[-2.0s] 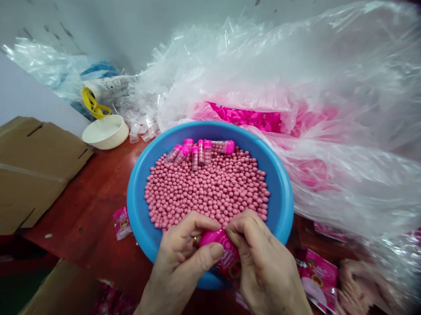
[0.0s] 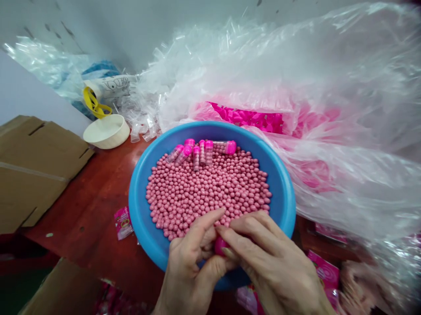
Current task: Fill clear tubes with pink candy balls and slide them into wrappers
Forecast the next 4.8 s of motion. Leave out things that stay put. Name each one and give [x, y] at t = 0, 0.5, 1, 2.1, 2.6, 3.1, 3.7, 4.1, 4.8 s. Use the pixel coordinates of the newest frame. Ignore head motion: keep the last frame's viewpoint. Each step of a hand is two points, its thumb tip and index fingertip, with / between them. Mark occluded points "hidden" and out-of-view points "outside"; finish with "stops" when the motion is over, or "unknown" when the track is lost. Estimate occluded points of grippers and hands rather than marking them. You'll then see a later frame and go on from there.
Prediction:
clear candy tube with pink cap: [222, 246] [229, 241] [235, 246] [234, 243] [237, 234] [229, 243] [229, 231] [231, 236] [232, 238]
pink printed wrapper sleeve: [222, 247] [240, 242] [242, 249] [237, 245] [239, 242] [232, 252] [229, 232] [230, 237] [232, 241]
left hand: [234, 252]/[229, 213] [226, 244]/[220, 230] [240, 250]/[241, 231] [226, 247]/[238, 233] [228, 244]/[227, 225] [215, 237]/[220, 229] [231, 244]/[231, 217] [234, 247]/[236, 224] [232, 243]/[240, 230]
right hand: [229, 247]/[211, 240] [240, 246]/[239, 232] [242, 256]/[233, 233] [253, 241]/[245, 248] [240, 225]/[234, 209] [235, 230]/[226, 214] [246, 246]/[231, 229] [238, 234]/[232, 221] [242, 235]/[233, 220]

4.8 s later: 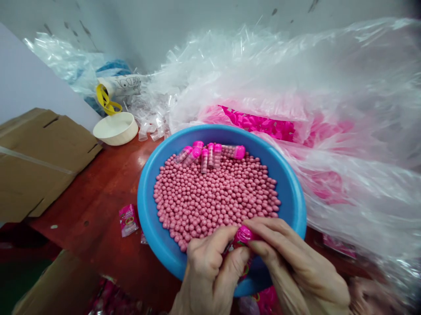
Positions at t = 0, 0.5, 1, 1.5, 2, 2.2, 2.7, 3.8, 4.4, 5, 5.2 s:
clear candy tube with pink cap: [242, 243] [240, 245] [249, 250] [251, 256] [253, 258] [255, 258] [250, 256] [243, 248] [249, 262] [237, 250] [233, 241]
pink printed wrapper sleeve: [242, 247] [238, 249] [251, 270] [252, 271] [254, 274] [255, 273] [252, 269] [245, 261] [251, 278] [239, 256] [234, 249]
left hand: [242, 249]/[250, 236] [257, 254]/[255, 238] [262, 258]/[250, 224] [277, 272]/[253, 225] [278, 274]/[262, 229] [276, 272]/[263, 226] [274, 268]/[253, 225] [271, 268]/[237, 220] [279, 287]/[248, 228] [242, 236]/[246, 231] [243, 238]/[253, 226]
right hand: [253, 241]/[245, 225] [251, 237]/[247, 233] [253, 237]/[253, 227] [269, 251]/[259, 238] [270, 262]/[256, 239] [272, 245]/[258, 234] [273, 250]/[255, 233] [262, 233]/[257, 231] [276, 234]/[265, 238] [242, 275]/[240, 249] [243, 261]/[245, 240]

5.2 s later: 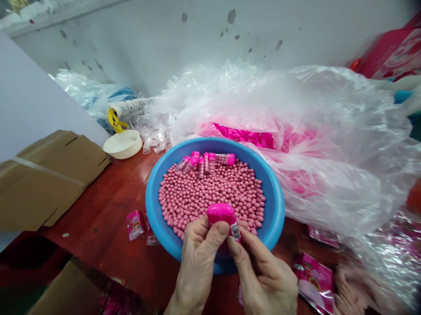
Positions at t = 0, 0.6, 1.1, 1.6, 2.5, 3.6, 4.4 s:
clear candy tube with pink cap: [223, 224] [234, 226] [239, 228] [238, 224] [248, 217] [278, 243] [300, 274]
pink printed wrapper sleeve: [224, 229] [232, 228] [236, 230] [235, 229] [245, 222] [270, 252] [268, 293]
left hand: [229, 218]/[237, 210] [239, 228]/[247, 218] [246, 234]/[251, 231] [240, 235]/[247, 216] [240, 229]/[243, 213] [276, 273]/[265, 251] [253, 287]/[259, 295]
right hand: [232, 241]/[233, 223] [250, 223]/[245, 207] [243, 220]/[240, 217] [233, 219]/[233, 223] [236, 216]/[232, 216] [286, 221]/[271, 220] [312, 261]/[301, 249]

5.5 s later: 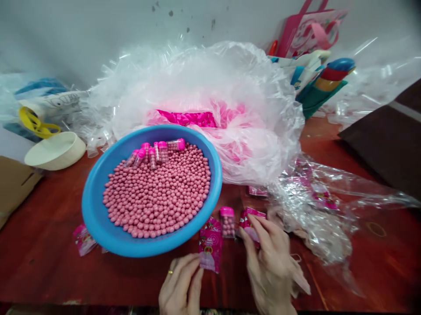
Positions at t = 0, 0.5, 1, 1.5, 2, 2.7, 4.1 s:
clear candy tube with pink cap: [228, 222] [228, 222] [228, 222] [228, 222] [228, 222] [228, 222] [217, 252]
pink printed wrapper sleeve: [210, 250] [210, 250] [208, 250] [211, 243] [226, 254] [251, 259] [187, 215]
beige cloth: [295, 262] [286, 250] [282, 252] stops
left hand: [195, 270]/[203, 262] [277, 252]/[282, 241] [190, 253]/[195, 254] [208, 249]/[210, 247] [232, 254]/[226, 256] [262, 272]/[244, 256] [174, 206]/[173, 203]
right hand: [248, 232]/[249, 215] [292, 266]/[281, 252] [212, 249]/[209, 247] [220, 259]/[209, 252] [234, 262]/[236, 281] [267, 275]/[262, 260] [214, 262]/[224, 230]

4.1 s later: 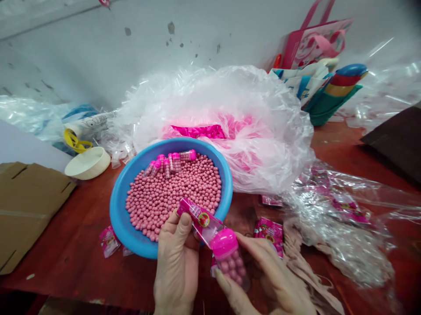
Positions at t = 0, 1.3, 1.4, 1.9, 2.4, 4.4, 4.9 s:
clear candy tube with pink cap: [230, 258] [239, 245] [239, 245] [239, 245] [240, 247] [241, 237] [241, 237]
pink printed wrapper sleeve: [201, 220] [226, 214] [226, 215] [224, 213] [226, 217] [230, 214] [231, 215]
left hand: [189, 211]/[187, 208] [233, 213]/[221, 196] [235, 215]/[221, 197] [237, 224]/[227, 205] [240, 223]/[236, 212] [231, 218]/[246, 215] [229, 219]/[246, 216]
right hand: [227, 266]/[235, 236] [233, 251]/[243, 226] [233, 251]/[243, 226] [232, 251]/[242, 231] [232, 250]/[243, 232] unknown

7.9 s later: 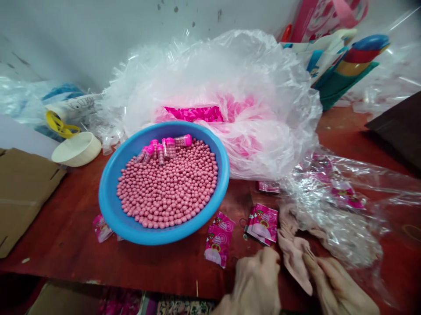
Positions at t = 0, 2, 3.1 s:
pink printed wrapper sleeve: [217, 246] [185, 223] [173, 193]
beige cloth: [295, 252] [266, 225] [266, 225]
left hand: [270, 265]/[278, 265] [176, 216]/[184, 218] [150, 184]/[154, 188]
right hand: [314, 270]/[303, 258] [187, 236]/[177, 239] [175, 212]/[170, 211]

